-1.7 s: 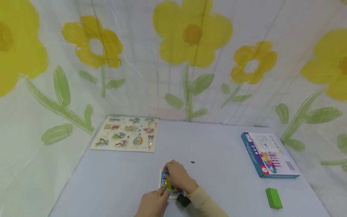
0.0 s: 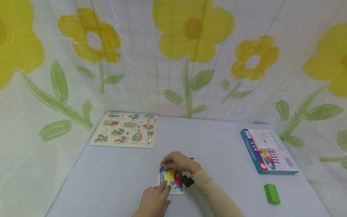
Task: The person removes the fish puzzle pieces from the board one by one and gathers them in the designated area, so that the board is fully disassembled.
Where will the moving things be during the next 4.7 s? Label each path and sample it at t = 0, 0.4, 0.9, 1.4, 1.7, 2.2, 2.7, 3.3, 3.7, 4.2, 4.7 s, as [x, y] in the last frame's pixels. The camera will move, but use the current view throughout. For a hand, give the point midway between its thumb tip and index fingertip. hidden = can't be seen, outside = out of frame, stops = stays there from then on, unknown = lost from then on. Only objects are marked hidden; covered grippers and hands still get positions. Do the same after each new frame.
blue corner puzzle piece: [163, 169] [189, 166] [199, 173] hidden hidden hidden hidden hidden hidden hidden hidden
right hand: [161, 167] [187, 162] [196, 168] [168, 171] [169, 171] [168, 171] stops

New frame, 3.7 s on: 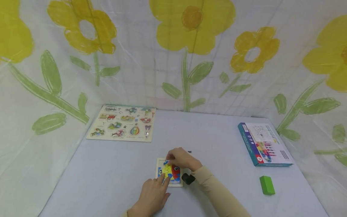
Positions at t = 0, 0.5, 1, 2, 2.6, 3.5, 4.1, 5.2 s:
yellow, blue and red edge puzzle piece: [168, 163] [168, 164] [168, 163] [167, 164] [168, 164] [201, 159] [207, 166] [208, 167]
left hand: [167, 187] [167, 187] [168, 186] [168, 184] [169, 184] [170, 186] [170, 186] [175, 185]
right hand: [165, 163] [164, 163] [165, 163] [163, 164] [164, 163] [199, 156] [204, 162] [172, 166]

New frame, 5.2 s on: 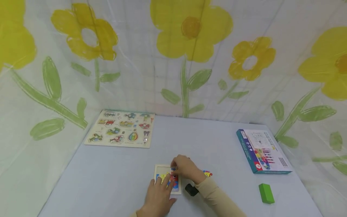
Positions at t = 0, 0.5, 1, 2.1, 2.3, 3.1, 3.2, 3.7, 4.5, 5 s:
blue and red fish-eye corner puzzle piece: [175, 172] [174, 173] [175, 172] [174, 172] [174, 172] [175, 171] [176, 168] [208, 165] [218, 175] [218, 174]
left hand: [173, 192] [174, 192] [173, 191] [172, 191] [172, 191] [172, 191] [172, 191] [172, 190] [171, 191] [170, 199]
right hand: [170, 172] [168, 174] [170, 170] [172, 168] [171, 170] [174, 169] [174, 169] [205, 163] [214, 170] [167, 171]

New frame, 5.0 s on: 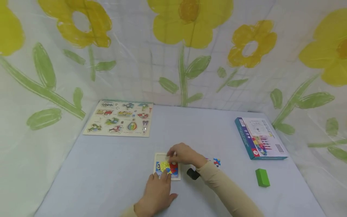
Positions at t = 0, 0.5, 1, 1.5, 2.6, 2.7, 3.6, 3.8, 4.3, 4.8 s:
blue and yellow fish-tail puzzle piece: [159, 166] [159, 166] [159, 167] [159, 167] [197, 172] [196, 173] hidden hidden hidden [195, 173]
yellow fish-body puzzle piece: [166, 166] [166, 166] [166, 166] [166, 166] [166, 166] [166, 166] [164, 162] [164, 162] [164, 161] [181, 150]
right hand: [167, 160] [155, 166] [156, 167] [156, 166] [194, 170] [193, 171] [165, 163] [165, 163] [164, 165] [181, 151]

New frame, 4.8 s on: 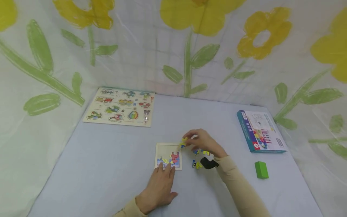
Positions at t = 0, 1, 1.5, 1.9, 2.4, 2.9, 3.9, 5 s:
yellow fish-body puzzle piece: [184, 143] [209, 167] hidden hidden hidden hidden [210, 164] [210, 164]
red fish-mouth puzzle piece: [175, 157] [175, 157] [176, 157] [176, 158] [175, 158] [175, 159] [220, 170] [220, 169]
left hand: [173, 182] [174, 182] [174, 182] [175, 180] [175, 179] [174, 180] [169, 173] [166, 173]
right hand: [182, 143] [206, 160] [176, 156] [173, 158] [172, 157] [173, 156] [216, 168] [218, 171]

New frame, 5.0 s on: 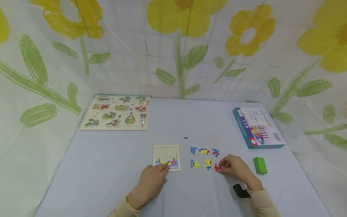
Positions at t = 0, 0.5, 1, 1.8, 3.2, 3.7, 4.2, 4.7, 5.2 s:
blue corner puzzle piece with red spot: [159, 162] [159, 162] [158, 163] [158, 158] [193, 182] stops
left hand: [164, 175] [164, 179] [170, 184] [171, 186] [172, 183] [178, 182] [177, 185] stops
right hand: [216, 170] [175, 157] [157, 164] [157, 158] [173, 160] [167, 161] [162, 166] [161, 164] [161, 160]

